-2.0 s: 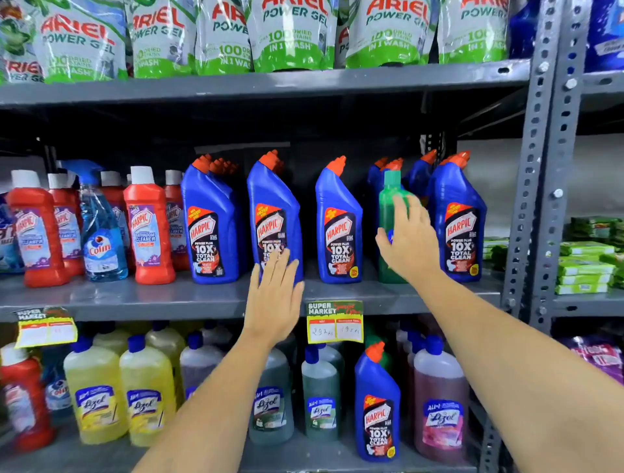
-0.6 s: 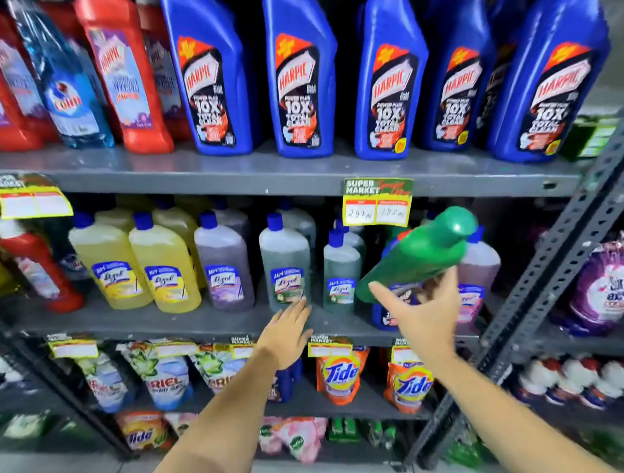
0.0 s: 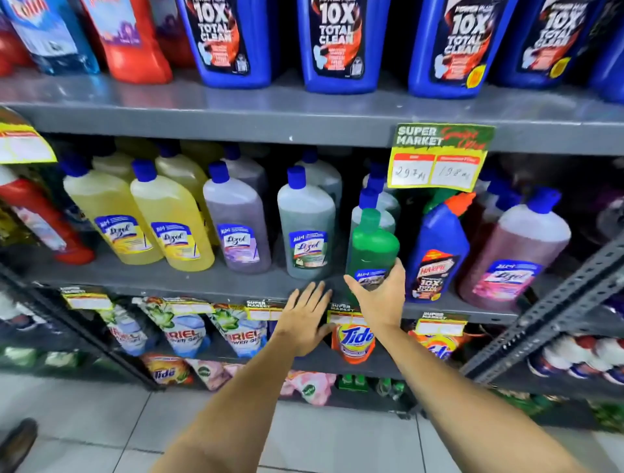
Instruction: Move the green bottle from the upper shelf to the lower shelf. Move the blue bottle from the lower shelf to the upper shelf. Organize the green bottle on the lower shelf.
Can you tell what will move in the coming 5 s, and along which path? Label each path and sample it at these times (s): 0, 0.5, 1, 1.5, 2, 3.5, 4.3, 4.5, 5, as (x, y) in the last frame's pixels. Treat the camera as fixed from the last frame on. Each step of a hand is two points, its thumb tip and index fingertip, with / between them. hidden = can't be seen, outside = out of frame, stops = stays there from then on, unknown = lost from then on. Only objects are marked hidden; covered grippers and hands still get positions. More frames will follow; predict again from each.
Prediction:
blue Harpic bottle: (437, 252) (437, 252) (441, 249) (622, 205) outside outside outside stops
left hand: (333, 319)/(327, 286) (334, 321)/(326, 288) (331, 321)/(327, 287) (426, 128)/(433, 87) (412, 118)/(400, 111) (409, 116)/(401, 107) (351, 249)/(349, 224) (343, 289)/(339, 271) (339, 316)/(339, 290)
right hand: (344, 276)/(382, 258) (398, 270)/(444, 264) (403, 261)/(458, 249) (508, 249)/(581, 203) outside (508, 64)/outside (464, 217)/(470, 198) (375, 253)/(415, 219) (344, 261)/(392, 235)

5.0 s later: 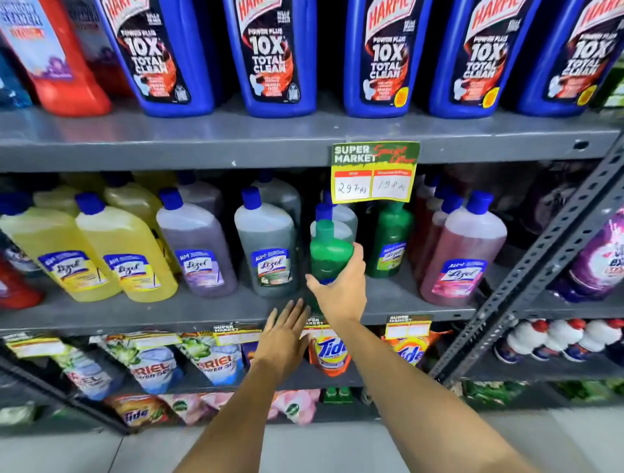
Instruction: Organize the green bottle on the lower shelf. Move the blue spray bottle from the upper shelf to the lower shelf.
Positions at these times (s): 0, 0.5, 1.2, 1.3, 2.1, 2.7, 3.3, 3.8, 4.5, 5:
green Lizol bottle: (331, 261) (376, 257) (401, 258) (402, 257) (403, 259) (395, 288) hidden hidden hidden hidden
blue Colin spray bottle: (8, 83) (8, 83) (8, 83) (8, 83) (8, 83) (8, 83) (8, 83) outside outside outside
left hand: (308, 331)/(307, 304) (313, 329)/(306, 311) (316, 332)/(307, 306) (316, 331)/(306, 309) (322, 328)/(309, 300) (137, 289)/(115, 248) outside outside outside outside
right hand: (307, 276)/(350, 246) (349, 270)/(396, 243) (372, 289)/(413, 269) (373, 290)/(411, 270) (375, 296)/(421, 273) (187, 223)/(192, 184) outside outside outside outside

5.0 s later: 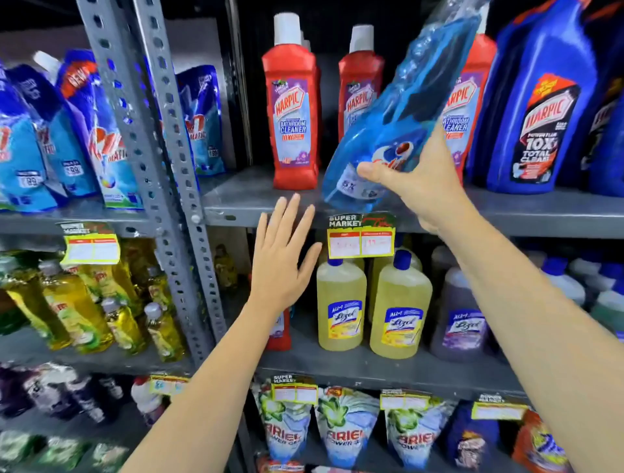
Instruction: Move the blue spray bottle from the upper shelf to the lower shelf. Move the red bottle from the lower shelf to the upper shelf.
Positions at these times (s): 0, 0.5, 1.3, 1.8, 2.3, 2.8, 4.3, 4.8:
blue Colin spray bottle: (405, 112) (340, 310) (333, 316) (328, 314) stops
red Harpic bottle: (280, 327) (280, 327) (280, 327) (271, 300) (263, 305) (383, 75) (360, 113) (360, 111)
left hand: (316, 241)/(309, 207) (299, 375)/(294, 348) (299, 395)/(295, 364) (298, 397)/(293, 360) (297, 397)/(291, 359) (291, 238)/(282, 198) (303, 228)/(292, 204) (303, 228)/(292, 204)
right hand: (354, 171)/(395, 130) (322, 356)/(343, 317) (319, 357)/(356, 325) (259, 310)/(297, 275) (254, 322)/(271, 299) (353, 101)/(393, 63) (353, 176)/(365, 150) (353, 176)/(367, 152)

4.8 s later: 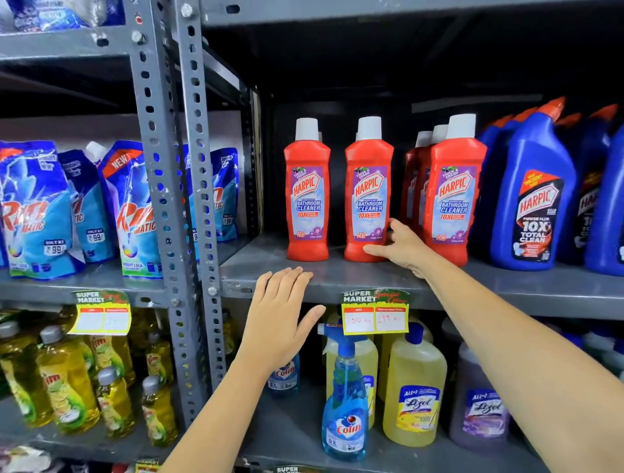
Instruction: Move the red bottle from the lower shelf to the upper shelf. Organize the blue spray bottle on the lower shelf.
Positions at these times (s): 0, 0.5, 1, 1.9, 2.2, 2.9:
blue Colin spray bottle: (346, 398) (346, 398) (344, 394) (297, 377) (285, 372) (279, 371)
left hand: (318, 303)/(307, 278) (309, 324)/(300, 284) outside/(292, 439) outside/(282, 463) outside/(281, 462) outside/(284, 456)
right hand: (363, 249)/(374, 227) (402, 249)/(410, 242) (347, 413)/(367, 383) (291, 410)/(311, 393) (282, 404)/(300, 384) (276, 402)/(293, 381)

